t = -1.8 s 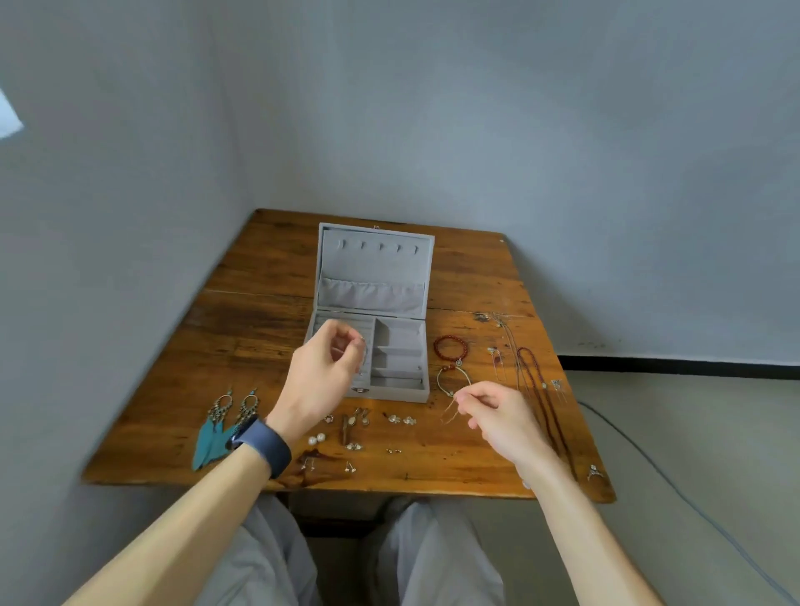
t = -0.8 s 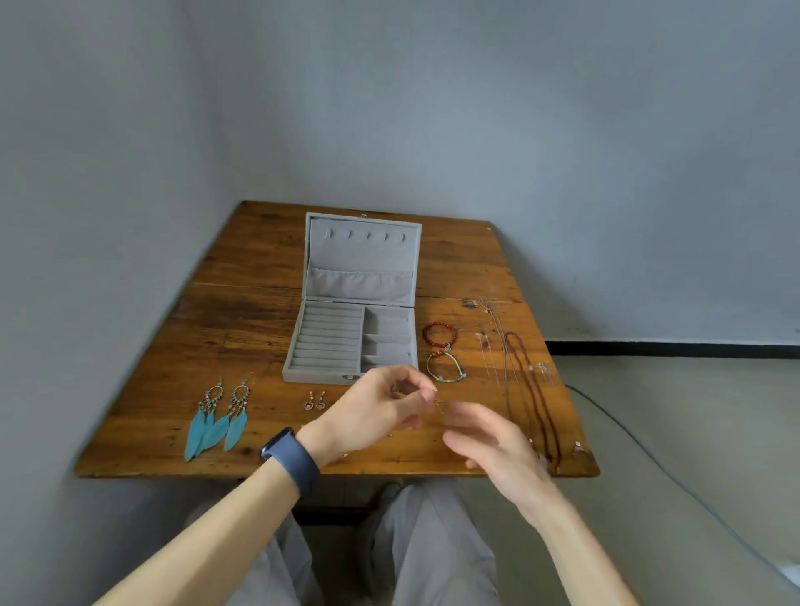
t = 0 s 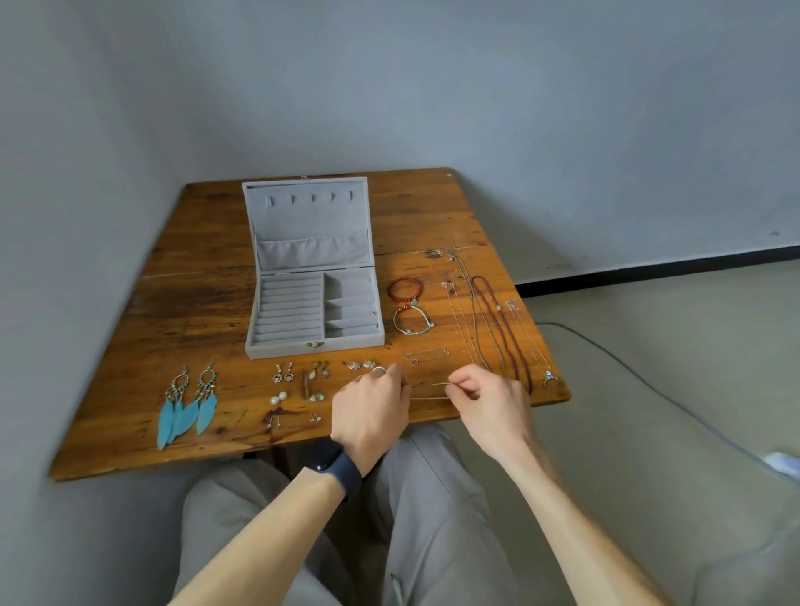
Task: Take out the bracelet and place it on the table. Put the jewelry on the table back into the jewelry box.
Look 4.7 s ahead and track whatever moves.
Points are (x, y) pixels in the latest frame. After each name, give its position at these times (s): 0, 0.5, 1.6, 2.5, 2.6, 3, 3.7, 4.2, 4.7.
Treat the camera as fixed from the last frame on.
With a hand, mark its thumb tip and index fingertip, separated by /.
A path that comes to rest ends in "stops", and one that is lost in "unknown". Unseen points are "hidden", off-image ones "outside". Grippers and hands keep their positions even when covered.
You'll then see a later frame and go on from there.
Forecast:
thin silver chain bracelet: (429, 391) (426, 390) (387, 400) stops
turquoise feather earring: (172, 409) (172, 409) (172, 409) (172, 409) (172, 409) (154, 354) (231, 326) (251, 323) (236, 315)
turquoise feather earring: (201, 402) (201, 402) (201, 402) (201, 402) (201, 402) (203, 342) (271, 326) (295, 317) (301, 296)
left hand: (407, 371)/(401, 372) (408, 374)/(401, 372) (236, 367)/(238, 352) (179, 356)/(180, 359) (175, 354)/(177, 359) (161, 307)/(164, 311) (250, 269)/(252, 270) (256, 261)/(264, 270) (242, 251)/(239, 247)
right hand: (449, 385)/(449, 381) (448, 385)/(448, 372) (329, 379)/(321, 364) (203, 358)/(204, 359) (206, 355)/(202, 358) (195, 300)/(184, 305) (259, 257)/(259, 253) (273, 271)/(262, 266) (275, 245)/(271, 254)

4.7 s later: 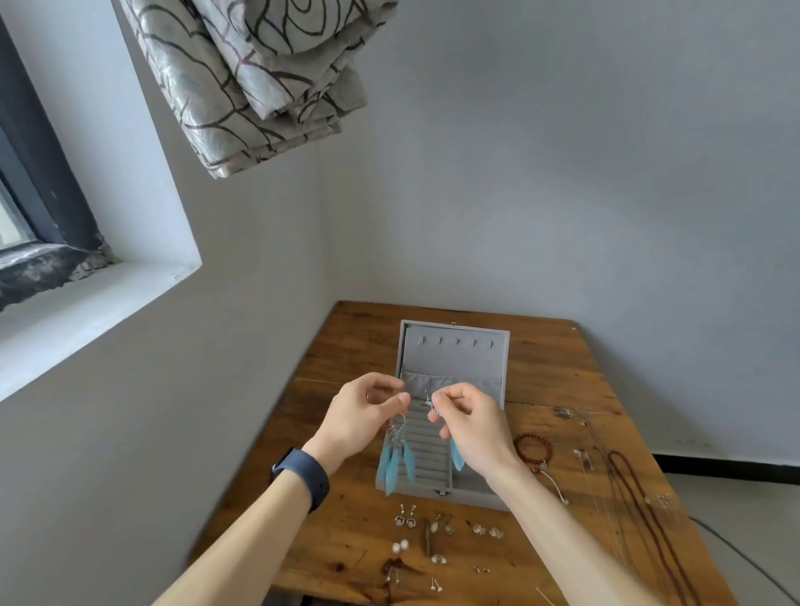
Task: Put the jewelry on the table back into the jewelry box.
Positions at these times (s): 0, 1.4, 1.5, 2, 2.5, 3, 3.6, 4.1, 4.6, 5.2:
turquoise feather earring: (396, 454) (397, 387) (397, 388) (391, 424) (391, 423) (417, 387) (452, 423) (438, 366) (441, 381) (429, 381)
turquoise feather earring: (454, 447) (417, 359) (422, 366) (443, 361) (421, 363) (416, 355) stops
left hand: (409, 391)/(405, 386) (408, 356)/(401, 348) (409, 358)/(398, 343) (415, 381)/(419, 356) (411, 383)/(414, 366) (422, 354)/(421, 359) (423, 366)/(424, 372) (415, 355)/(409, 342) (406, 348)/(399, 328) (403, 348)/(395, 331)
right hand: (438, 392)/(432, 399) (423, 346)/(420, 353) (420, 353)/(418, 359) (443, 362)/(445, 361) (434, 380)/(424, 373) (407, 376)/(413, 364) (431, 380)/(426, 383) (441, 366)/(435, 375) (425, 343)/(421, 354) (423, 341)/(415, 352)

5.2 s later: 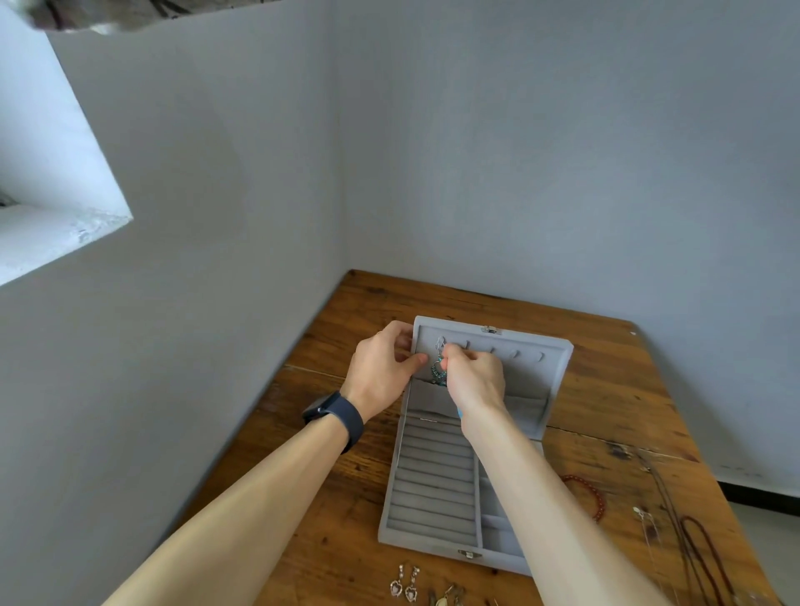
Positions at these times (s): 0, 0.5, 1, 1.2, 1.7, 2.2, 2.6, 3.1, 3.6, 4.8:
turquoise feather earring: (455, 402) (460, 393) (465, 384) (474, 371) (443, 380) (439, 372) stops
left hand: (424, 352)/(415, 327) (425, 351)/(416, 327) (418, 379)/(427, 376) (423, 392)/(426, 383) (425, 393)/(428, 392) (426, 393)/(427, 392) (425, 387)/(416, 382) (422, 384)/(406, 345) (422, 384)/(408, 345) (394, 571)/(388, 543)
right hand: (450, 344)/(438, 358) (450, 347)/(442, 360) (464, 375)/(471, 373) (479, 372)/(484, 365) (454, 389)/(444, 380) (437, 383)/(451, 391) (459, 395)/(462, 392) (521, 419)/(547, 391) (538, 455)/(545, 428) (423, 575)/(433, 555)

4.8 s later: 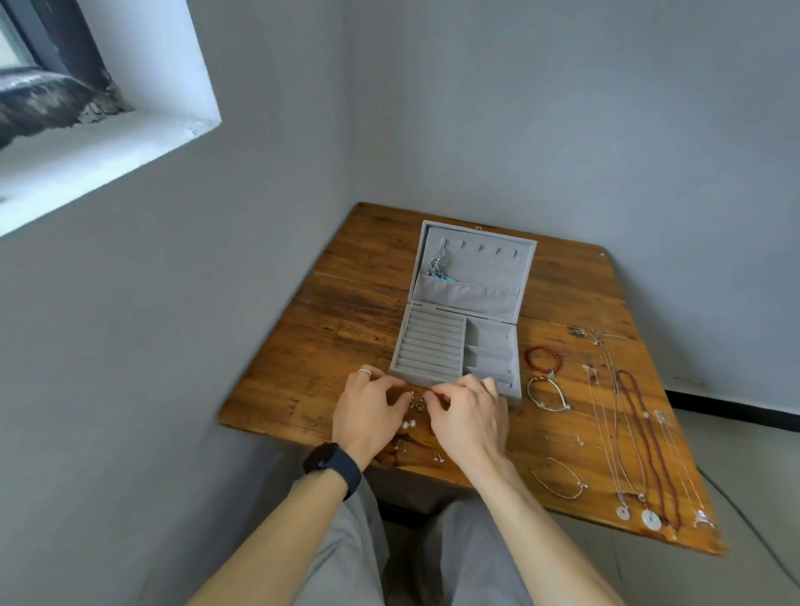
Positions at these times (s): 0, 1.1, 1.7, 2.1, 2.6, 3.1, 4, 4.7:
silver drop earring: (422, 402) (465, 348) (462, 338) (459, 332) stops
silver drop earring: (414, 402) (383, 359) (383, 358) (384, 360) (422, 349) (453, 326) stops
left hand: (409, 387)/(403, 376) (378, 360)/(380, 359) (378, 362)/(380, 359) (379, 362)/(381, 359) (419, 341)/(421, 342) (448, 320)/(446, 327) (451, 312)/(449, 316) (434, 313)/(445, 311)
right hand: (428, 389)/(435, 383) (466, 332)/(464, 338) (461, 318)/(465, 319) (453, 317)/(458, 322) (502, 356)/(507, 340) (497, 362)/(500, 346) (498, 367)/(498, 347) (499, 352)/(499, 338)

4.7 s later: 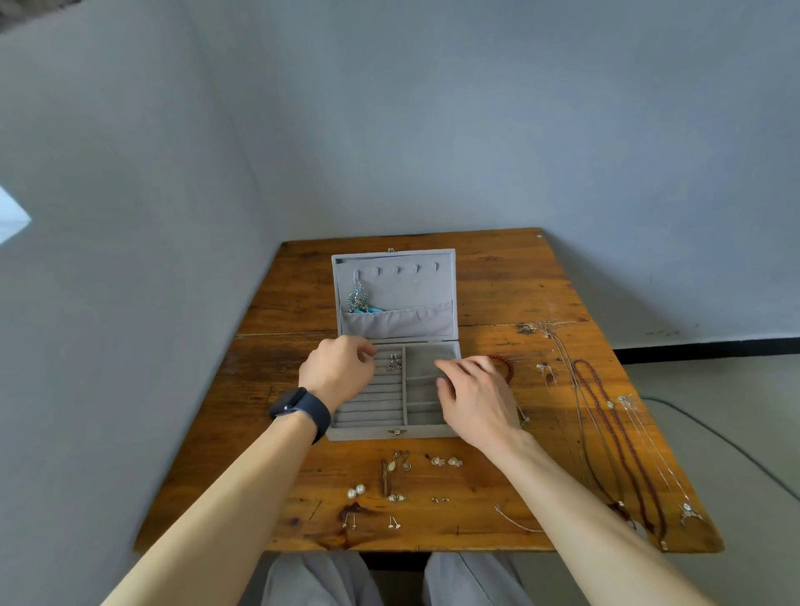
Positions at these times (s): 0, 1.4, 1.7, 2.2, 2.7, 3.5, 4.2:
pearl stud earring: (360, 489) (363, 471) (401, 408) (394, 372) (395, 375) stops
pearl stud earring: (351, 494) (332, 474) (307, 460) (308, 459) (311, 458) (338, 401) (391, 381)
left hand: (363, 354)/(376, 347) (331, 476)/(333, 469) (308, 462)/(306, 456) (308, 458)/(307, 453) (311, 459)/(309, 453) (333, 402)/(338, 396) (386, 376)/(389, 371)
right hand: (441, 379)/(440, 361) (361, 475)/(357, 464) (403, 412)/(397, 407) (396, 373)/(393, 367) (397, 373)/(394, 366) (431, 416)/(432, 402) (435, 424)/(432, 424)

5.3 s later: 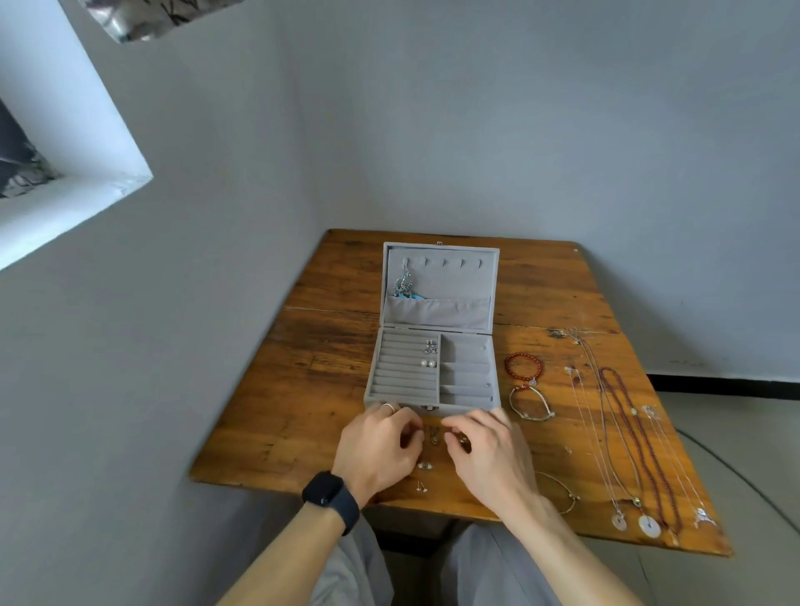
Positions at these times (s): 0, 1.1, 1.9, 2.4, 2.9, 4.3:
oval pendant hook earring: (436, 437) (427, 380) (411, 350) (400, 344) (402, 343) hidden
oval pendant hook earring: hidden (364, 380) (362, 387) (363, 387) (363, 386) (400, 342)
left hand: (422, 426)/(422, 417) (356, 370)/(362, 360) (356, 382)/(360, 373) (357, 382)/(361, 374) (358, 382)/(362, 374) (393, 335)/(401, 330)
right hand: (448, 435)/(444, 422) (433, 379)/(428, 372) (411, 338)/(407, 338) (399, 335)/(395, 338) (399, 330)/(398, 330) (466, 373)/(471, 362)

